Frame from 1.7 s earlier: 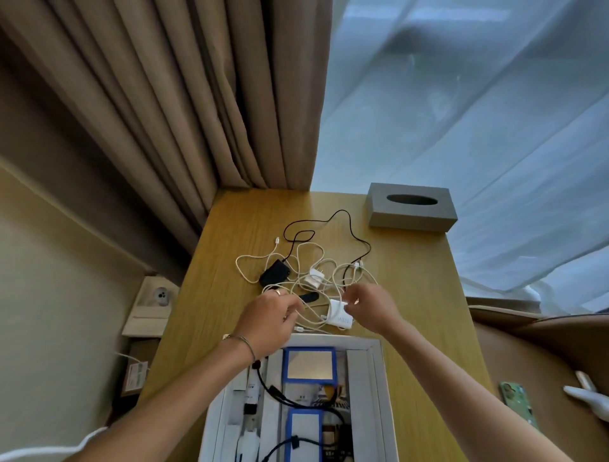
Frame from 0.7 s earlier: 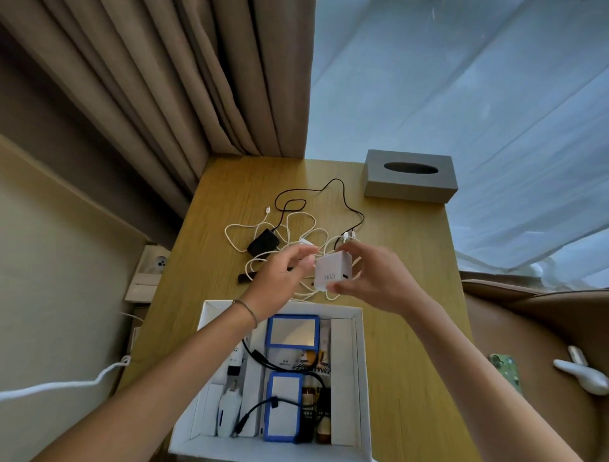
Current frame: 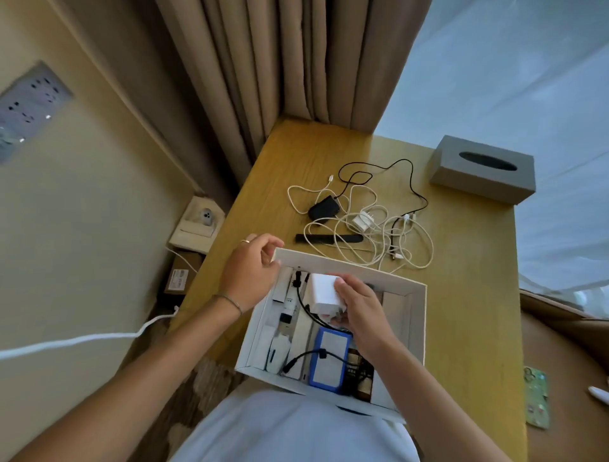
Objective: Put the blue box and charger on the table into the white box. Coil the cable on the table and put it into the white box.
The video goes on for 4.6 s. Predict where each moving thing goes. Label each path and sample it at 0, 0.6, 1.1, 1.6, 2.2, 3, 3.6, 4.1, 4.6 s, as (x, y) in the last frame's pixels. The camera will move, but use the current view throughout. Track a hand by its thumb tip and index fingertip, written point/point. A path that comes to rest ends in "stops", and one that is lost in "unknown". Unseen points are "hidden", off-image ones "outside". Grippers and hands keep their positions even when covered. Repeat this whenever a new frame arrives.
large white charger: (325, 293) (273, 346) stops
short white cable: (341, 243) (341, 243) (341, 243) (331, 242) (346, 221) (317, 174) (333, 265) (319, 326) (331, 343)
left hand: (276, 260)/(283, 247) (271, 271)/(275, 245) (278, 247)/(287, 234) (308, 226)/(303, 224) (352, 194)/(336, 205) (316, 104)/(325, 123) (315, 237)/(298, 250) (276, 310)/(281, 314) (322, 283)/(329, 285)
right hand: (336, 282)/(324, 279) (273, 340)/(277, 329) (306, 278)/(300, 275) (353, 227)/(347, 225) (362, 208)/(367, 188) (319, 196)/(316, 214) (358, 280)/(352, 298) (353, 333)/(353, 333) (359, 283)/(350, 280)

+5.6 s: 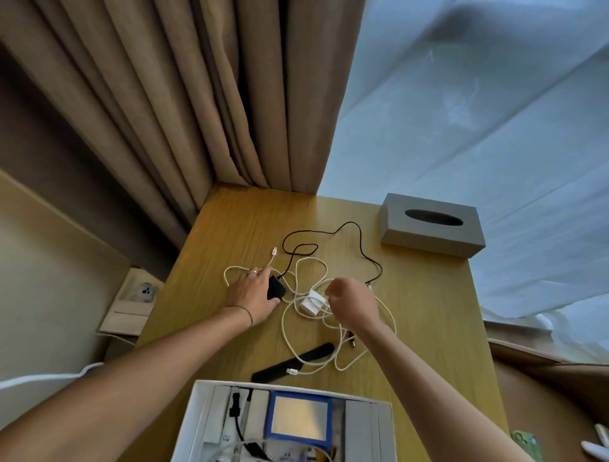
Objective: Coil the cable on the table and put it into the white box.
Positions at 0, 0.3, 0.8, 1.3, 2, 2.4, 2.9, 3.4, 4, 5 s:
small white charger: (313, 303) (313, 303) (311, 304) (307, 306) (315, 344) (284, 461) outside stops
black power adapter with cord: (274, 288) (274, 282) (259, 304) (257, 360) (225, 393) (227, 410) outside (211, 413) (181, 454) outside
left hand: (279, 298)/(271, 270) (281, 293)/(274, 273) (253, 289)/(270, 297) (262, 346)/(276, 338) (237, 362)/(244, 368) (241, 378)/(247, 386) (226, 425)/(225, 455) (155, 412)/(173, 361) (197, 424)/(220, 364) (208, 453)/(229, 375)
right hand: (335, 293)/(326, 291) (333, 294)/(317, 284) (313, 292)/(314, 293) (311, 293)/(314, 289) (321, 311)/(317, 327) (293, 444)/(292, 425) (277, 418)/(275, 381) (234, 415)/(211, 432) outside (267, 424)/(267, 437)

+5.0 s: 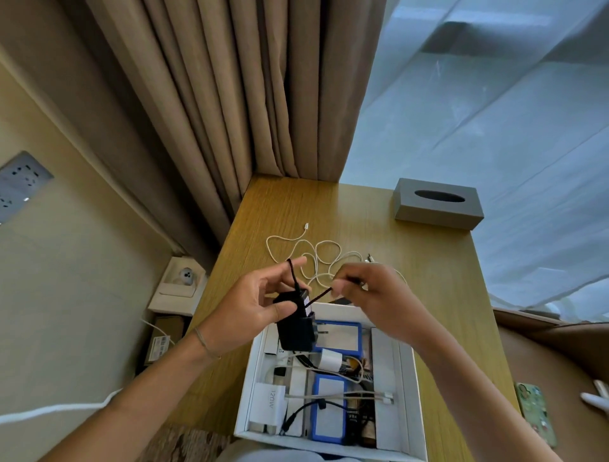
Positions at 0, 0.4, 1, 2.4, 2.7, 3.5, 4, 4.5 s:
black power adapter with cord: (295, 321) (314, 272) (304, 278) (295, 333) (306, 338) (293, 317) (297, 351) (308, 367)
left hand: (294, 303)/(305, 260) (299, 262)/(287, 223) (281, 260)/(288, 224) (297, 318)/(299, 284) (300, 317)/(304, 286) (287, 305)/(280, 273) (297, 331)/(302, 314) (261, 327)/(261, 305)
right hand: (331, 284)/(331, 295) (272, 329)/(262, 346) (316, 291)/(311, 305) (326, 310)/(324, 315) (325, 312)/(307, 304) (298, 343)/(293, 344) (296, 353)/(294, 333) (308, 366)/(316, 361)

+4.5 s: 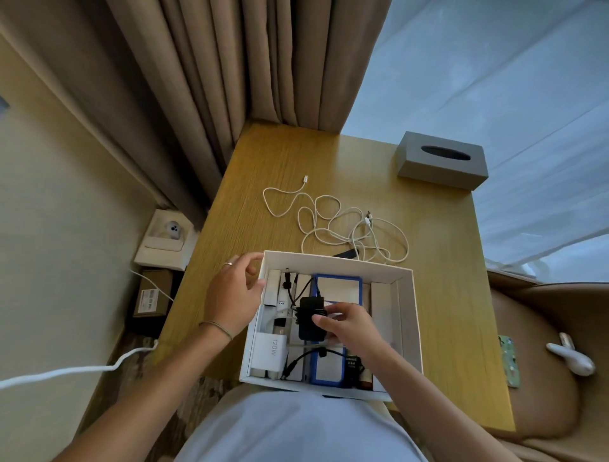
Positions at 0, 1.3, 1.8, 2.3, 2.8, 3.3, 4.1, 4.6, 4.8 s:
thick white cable: (373, 239) (373, 239) (351, 241) (350, 229) (352, 169) (322, 176) (337, 188) (301, 193) (291, 173)
left hand: (264, 279)/(263, 256) (311, 223)/(317, 226) (310, 241)/(301, 244) (341, 217)/(340, 225) (363, 120)/(374, 128) (321, 113)/(352, 118) (362, 177)/(354, 216) (304, 147)/(336, 168) (286, 114)/(311, 132)
right hand: (311, 318)/(318, 313) (366, 228)/(359, 227) (359, 228)/(352, 227) (371, 226)/(367, 216) (343, 201)/(357, 161) (351, 210)/(347, 212) (351, 181)/(351, 172) (323, 214)/(317, 232) (309, 248)/(303, 249)

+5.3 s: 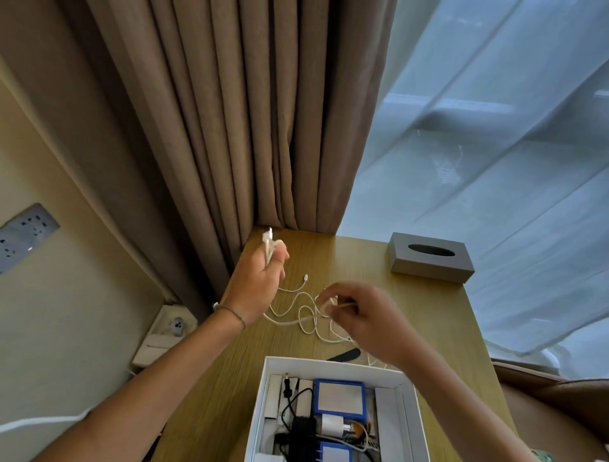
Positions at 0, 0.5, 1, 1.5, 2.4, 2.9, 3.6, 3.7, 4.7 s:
thick white cable: (271, 262) (312, 290) (288, 283) (326, 318) (332, 364) (341, 404) outside outside (362, 422)
left hand: (281, 242)/(288, 262) (324, 295)/(339, 310) (284, 259)/(306, 274) (331, 310)/(333, 333) (333, 356)/(335, 370) (334, 370)/(331, 376) (287, 371)/(295, 373) (289, 370)/(298, 373) (355, 331)/(358, 333)
right hand: (326, 308)/(316, 304) (349, 258)/(347, 263) (308, 362)/(306, 319) (335, 321)/(332, 330) (333, 344)/(332, 345) (349, 381)/(352, 394) (375, 457)/(372, 454) (378, 461)/(376, 449) (404, 321)/(388, 315)

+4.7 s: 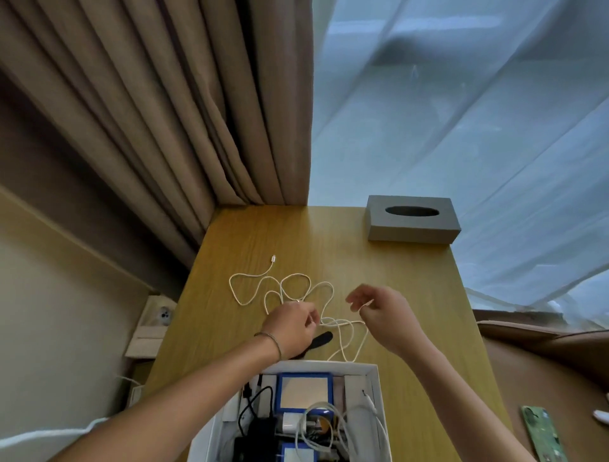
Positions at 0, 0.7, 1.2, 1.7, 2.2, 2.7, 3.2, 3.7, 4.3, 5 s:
long thin white cable: (297, 293) (300, 299) (288, 298) (249, 270) (209, 279) (247, 318) (249, 312) (221, 308) (250, 311) (215, 307)
left hand: (314, 319)/(319, 320) (334, 316)/(328, 316) (292, 272)/(285, 290) (219, 215)/(248, 230) (117, 195)/(144, 223) (233, 361)/(243, 286) (211, 324)/(217, 355) (168, 273)/(207, 287) (247, 368)/(231, 325) (182, 279)/(223, 294)
right hand: (364, 306)/(345, 302) (367, 305)/(352, 300) (312, 277)/(307, 249) (204, 260)/(203, 237) (186, 307)/(188, 337) (225, 327)/(231, 343) (245, 344)/(246, 342) (207, 336)/(206, 351) (243, 342)/(249, 362) (252, 309)/(246, 344)

